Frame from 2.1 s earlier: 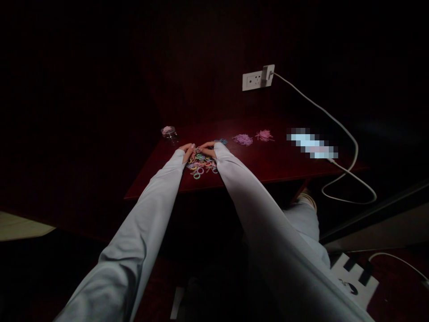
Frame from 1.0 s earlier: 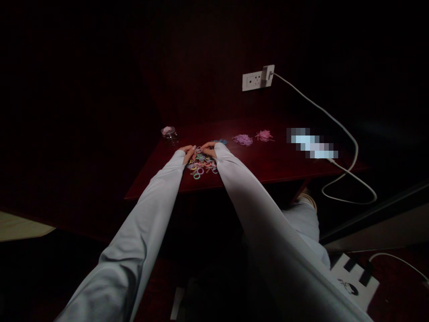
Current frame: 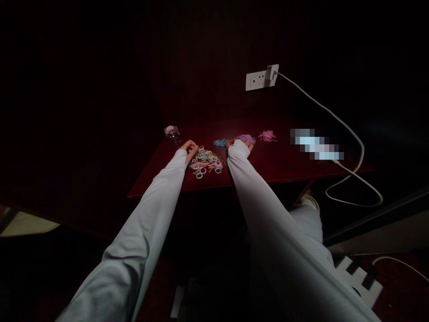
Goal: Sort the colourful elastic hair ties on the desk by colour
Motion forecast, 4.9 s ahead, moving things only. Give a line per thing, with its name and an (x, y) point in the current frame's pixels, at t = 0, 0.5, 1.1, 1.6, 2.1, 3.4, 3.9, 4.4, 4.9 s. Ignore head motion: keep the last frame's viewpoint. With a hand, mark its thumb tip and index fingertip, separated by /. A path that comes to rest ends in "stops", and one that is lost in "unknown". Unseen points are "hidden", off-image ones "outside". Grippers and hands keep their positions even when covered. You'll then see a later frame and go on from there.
left hand: (199, 147)/(193, 150) (193, 149)/(195, 148) (189, 147)/(191, 147) (196, 154)/(192, 151) (198, 150)/(194, 151) (188, 156)/(189, 157) (191, 161)/(191, 161) (191, 157)/(192, 157) (190, 161)/(193, 160)
right hand: (230, 143)/(228, 145) (228, 138)/(226, 143) (222, 139)/(220, 145) (220, 140)/(219, 146) (218, 142)/(215, 148) unknown

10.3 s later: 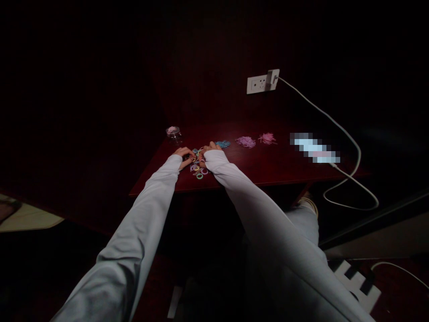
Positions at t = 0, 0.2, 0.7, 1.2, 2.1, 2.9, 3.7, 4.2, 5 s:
purple hair tie: hidden hidden hidden hidden hidden hidden (201, 152) (201, 151) (214, 142)
left hand: (192, 158)/(194, 159) (193, 155)/(195, 157) (198, 156)/(198, 159) (195, 153)/(194, 159) (198, 151)/(197, 157) stops
right hand: (201, 162)/(200, 161) (200, 160)/(200, 159) (198, 158)/(199, 156) (203, 157)/(202, 155) (202, 152)/(202, 155) (224, 140)/(223, 144) (200, 153)/(202, 154) (200, 153)/(202, 153) (215, 142)/(215, 145)

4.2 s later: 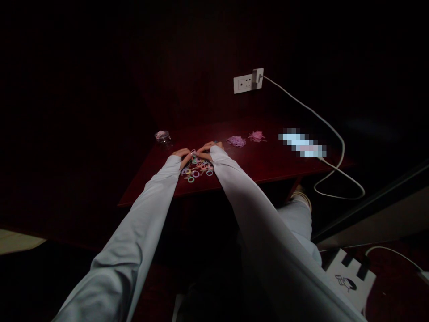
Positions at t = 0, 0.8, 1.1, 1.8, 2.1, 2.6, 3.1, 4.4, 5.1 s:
purple hair tie: (194, 152) (207, 142) hidden hidden hidden hidden hidden hidden hidden
right hand: (194, 153)/(196, 153) (208, 142)/(208, 145) (215, 143)/(216, 146) (195, 156)/(194, 155) stops

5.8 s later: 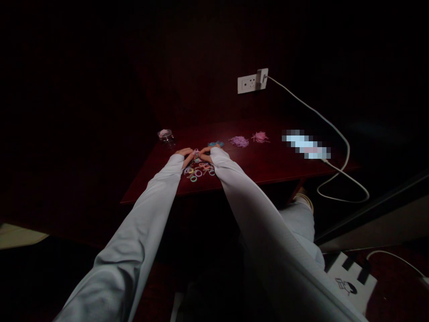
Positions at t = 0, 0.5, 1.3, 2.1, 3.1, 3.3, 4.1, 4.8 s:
left hand: (196, 151)/(193, 160) (195, 152)/(193, 160) (194, 150)/(190, 159) (195, 150)/(194, 160) (194, 149)/(193, 159) (195, 149)/(193, 159) (193, 150)/(192, 159) (189, 146)/(186, 156)
right hand: (197, 155)/(198, 154) (200, 156)/(197, 156) (201, 150)/(204, 153) (197, 151)/(197, 154) (194, 151)/(197, 154) (194, 151)/(197, 154) (220, 143)/(220, 147) (194, 159)/(195, 159)

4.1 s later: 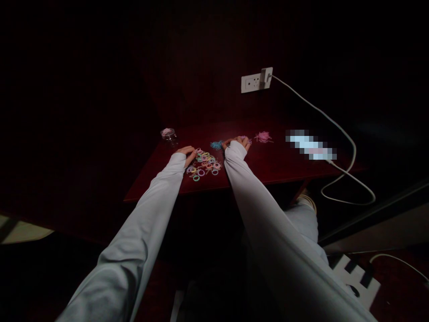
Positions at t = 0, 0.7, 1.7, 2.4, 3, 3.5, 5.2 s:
left hand: (196, 150)/(195, 158) (192, 146)/(188, 155) (176, 142)/(177, 142) (175, 146)/(180, 146) (180, 138)/(183, 143) (194, 145)/(188, 154) (187, 143)/(184, 151)
right hand: (223, 143)/(223, 147) (197, 159)/(197, 158) (192, 161)/(190, 159) (185, 166)/(185, 166) (187, 157)/(189, 158) (195, 151)/(195, 152) (216, 143)/(214, 147)

